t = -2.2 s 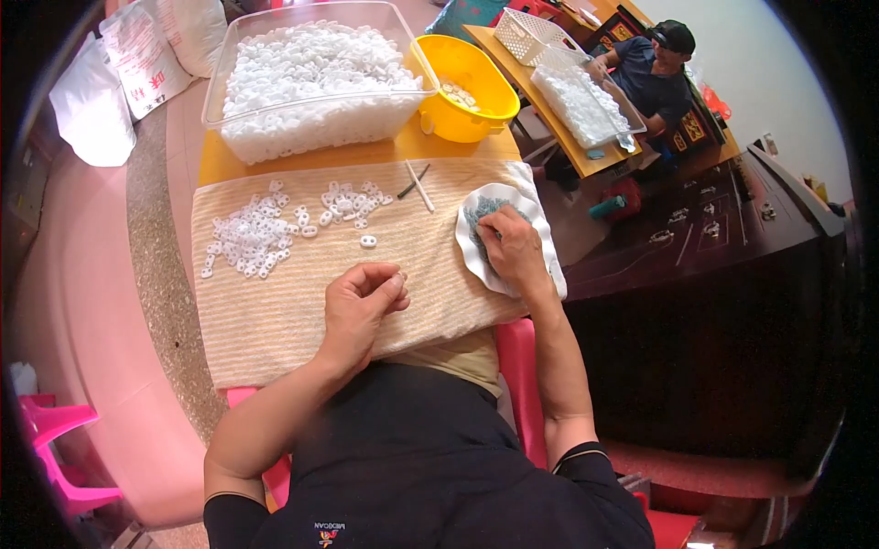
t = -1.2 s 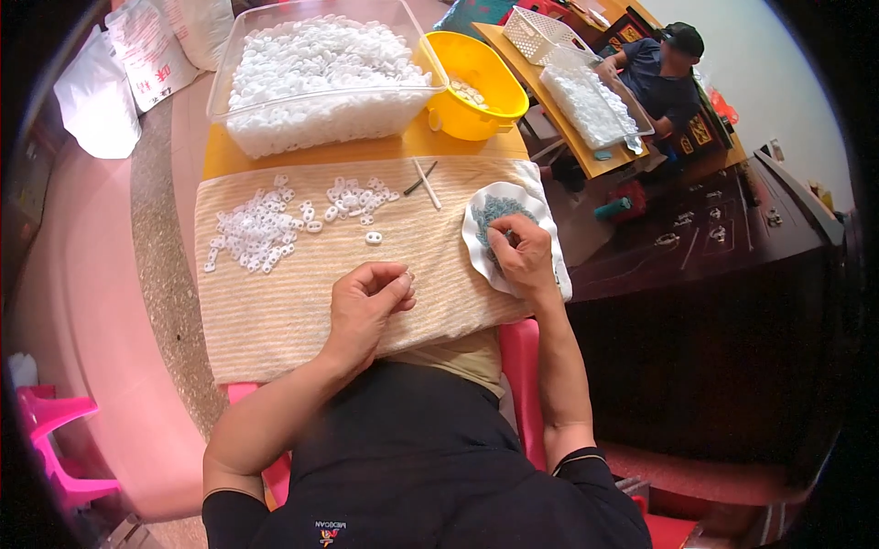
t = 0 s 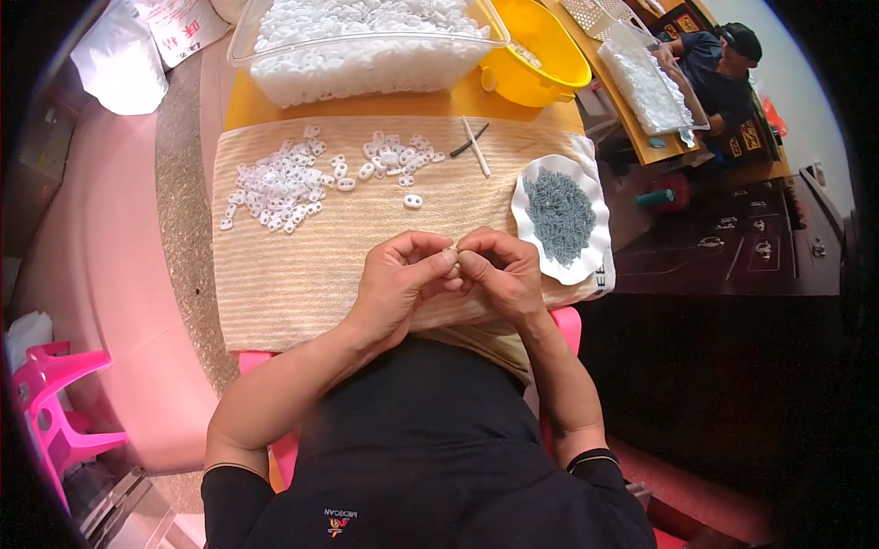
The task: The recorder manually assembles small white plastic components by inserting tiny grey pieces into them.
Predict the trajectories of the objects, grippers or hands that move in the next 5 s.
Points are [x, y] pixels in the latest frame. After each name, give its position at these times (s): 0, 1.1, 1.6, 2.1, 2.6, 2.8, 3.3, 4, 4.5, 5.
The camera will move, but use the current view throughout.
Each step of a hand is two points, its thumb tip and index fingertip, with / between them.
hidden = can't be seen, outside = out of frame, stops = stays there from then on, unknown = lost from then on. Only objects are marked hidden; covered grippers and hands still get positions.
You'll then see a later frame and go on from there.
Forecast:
small white plastic insert: [453, 251] [449, 249] [449, 250] [449, 252] [450, 250] [449, 250] [449, 248] [450, 246] [401, 197] [387, 186]
right hand: [464, 255]/[459, 252] [466, 249]/[459, 249] [464, 251]/[457, 247] [461, 251]/[455, 255] [461, 248]/[452, 253] [463, 248]/[454, 250] [461, 249]/[455, 260] [466, 243]/[455, 244] [440, 215]/[435, 200] [420, 217]/[426, 204]

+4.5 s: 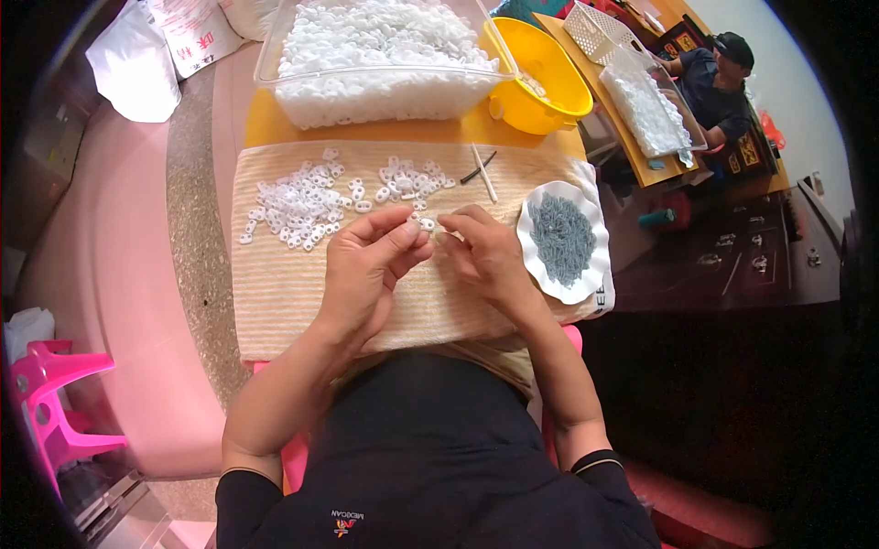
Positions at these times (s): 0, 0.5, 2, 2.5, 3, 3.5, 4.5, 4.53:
small white plastic insert: [415, 220] [402, 209] [423, 228] [425, 229] [427, 231] [426, 233] [434, 249] [434, 249]
white oval two-hole plastic shell: [427, 224] [421, 228] [441, 243] [442, 248] [445, 242] stops
left hand: [406, 226]/[409, 214] [395, 216]/[396, 203] [416, 234]/[417, 222] [418, 235]/[418, 223] [419, 235]/[419, 224] [420, 236]/[420, 225] [429, 251]/[432, 242] [430, 251]/[433, 243]
right hand: [450, 237]/[445, 223] [430, 239]/[436, 227] [450, 251]/[443, 229] [447, 257]/[438, 237] [451, 246]/[439, 235] [455, 244]/[445, 228] [457, 253]/[448, 230] [457, 253]/[449, 230]

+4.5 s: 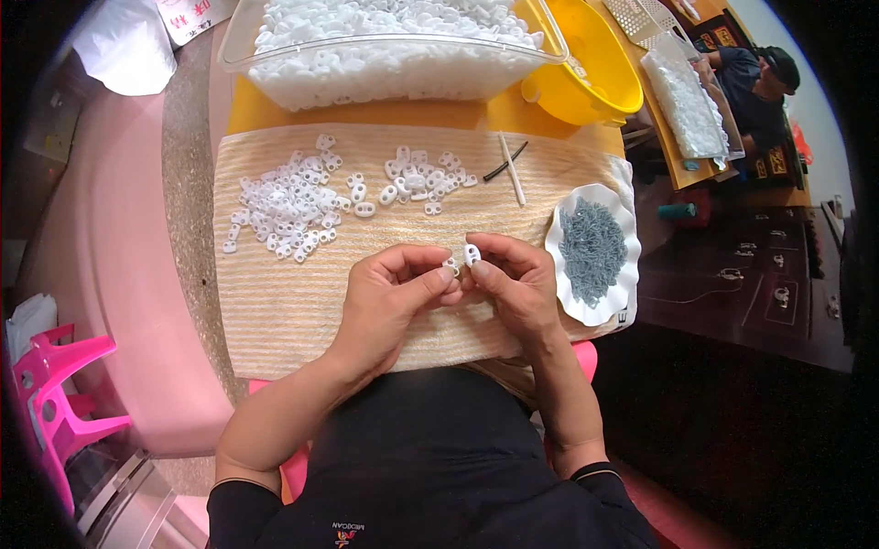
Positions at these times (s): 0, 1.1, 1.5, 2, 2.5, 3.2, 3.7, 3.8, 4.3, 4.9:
small white plastic insert: [450, 266] [450, 266] [453, 267] [455, 269] [455, 269] [461, 270] [469, 281] [468, 282] [472, 296] hidden
white oval two-hole plastic shell: [471, 255] [472, 258] [468, 262] [464, 265] [464, 266] [468, 269] [474, 279] [473, 281] [475, 295] [473, 293]
left hand: [445, 271]/[449, 257] [447, 271]/[450, 260] [447, 271]/[451, 259] [451, 273]/[455, 261] [452, 272]/[457, 263] [454, 273]/[461, 260] [462, 282]/[458, 271] [464, 284]/[457, 273] [466, 297]/[454, 297] [467, 295]/[456, 297]
right hand: [476, 269]/[468, 238] [476, 273]/[468, 245] [474, 274]/[463, 244] [471, 277]/[461, 251] [468, 279]/[461, 251] [475, 280]/[464, 252] [477, 291]/[463, 267] [477, 292]/[463, 267] [485, 310]/[469, 277] [475, 315]/[464, 281]

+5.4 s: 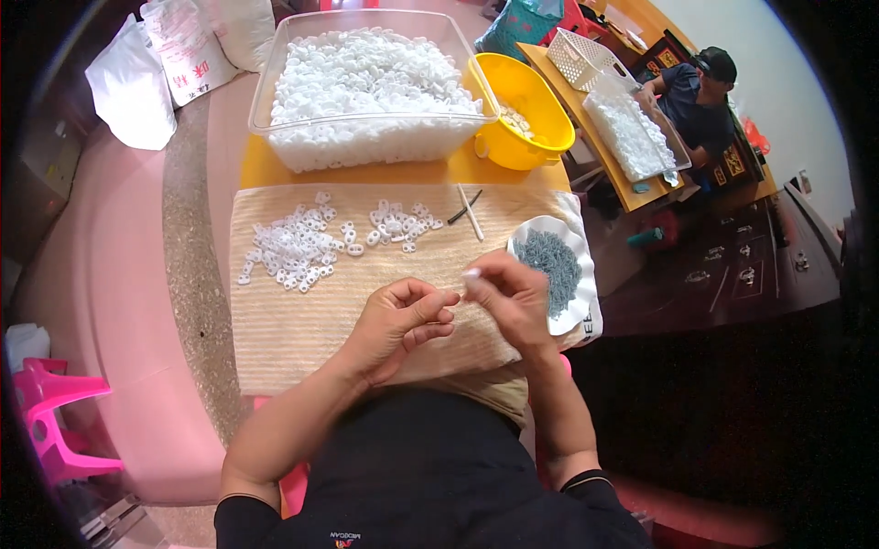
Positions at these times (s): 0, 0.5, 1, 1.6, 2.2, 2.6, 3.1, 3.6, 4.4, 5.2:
small white plastic insert: [437, 224] [437, 224] [430, 221] [425, 273] [441, 304] [444, 304] [445, 306] [448, 308] [459, 314] [452, 307]
left hand: [440, 296]/[441, 298] [437, 294]/[439, 299] [429, 281]/[443, 304] [415, 277]/[430, 276] [432, 291]/[435, 297] [434, 295]/[436, 301] [436, 297]/[438, 302] [440, 302]/[440, 302] [450, 314]/[453, 310] [444, 306]/[448, 304]
right hand: [468, 283]/[470, 273] [518, 153]/[517, 143] [441, 227]/[442, 219] [438, 280]/[441, 274] [492, 299]/[495, 286] [537, 267]/[541, 256] [537, 268]/[539, 263] [540, 269]/[541, 266] [465, 311]/[459, 310] [460, 308]/[455, 306]

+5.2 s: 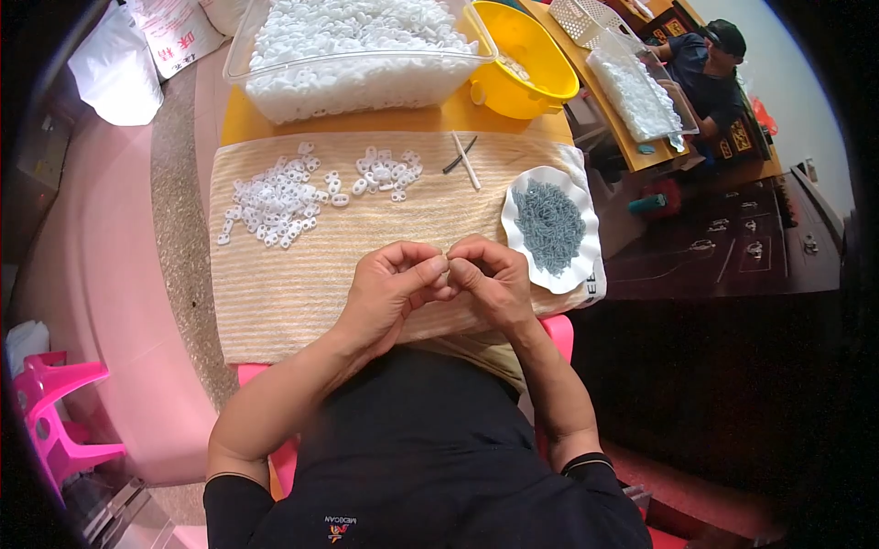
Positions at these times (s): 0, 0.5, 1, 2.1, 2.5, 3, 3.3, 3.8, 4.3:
right hand: [456, 262]/[449, 259] [456, 257]/[449, 258] [455, 258]/[450, 258] [449, 262]/[443, 268] [450, 261]/[443, 269] [450, 259]/[445, 271] [455, 255]/[444, 265] [468, 244]/[454, 239] [399, 206]/[392, 192]

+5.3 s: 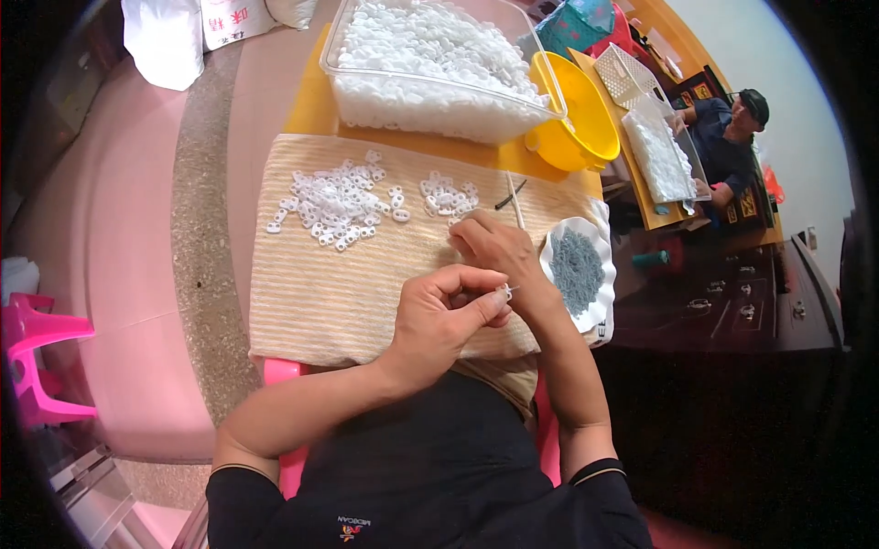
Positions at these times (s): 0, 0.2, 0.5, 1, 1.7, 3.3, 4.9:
small white plastic insert: [505, 292] [502, 289] [498, 287] [490, 278] [474, 264] [468, 272] [474, 276]
tiny grey spring: [514, 288] [510, 283] [507, 282] [497, 273] [477, 257] hidden hidden
left hand: [499, 297]/[504, 283] [496, 293]/[500, 279] [492, 290]/[496, 277] [485, 279]/[488, 267] [468, 266]/[469, 254] [462, 271]/[464, 266] [470, 277]/[470, 272]
right hand: [464, 254]/[465, 240] [481, 265]/[482, 249] [472, 259]/[470, 246] [477, 271]/[477, 256] [485, 266]/[479, 246] [486, 278]/[480, 254] [484, 289]/[475, 264]

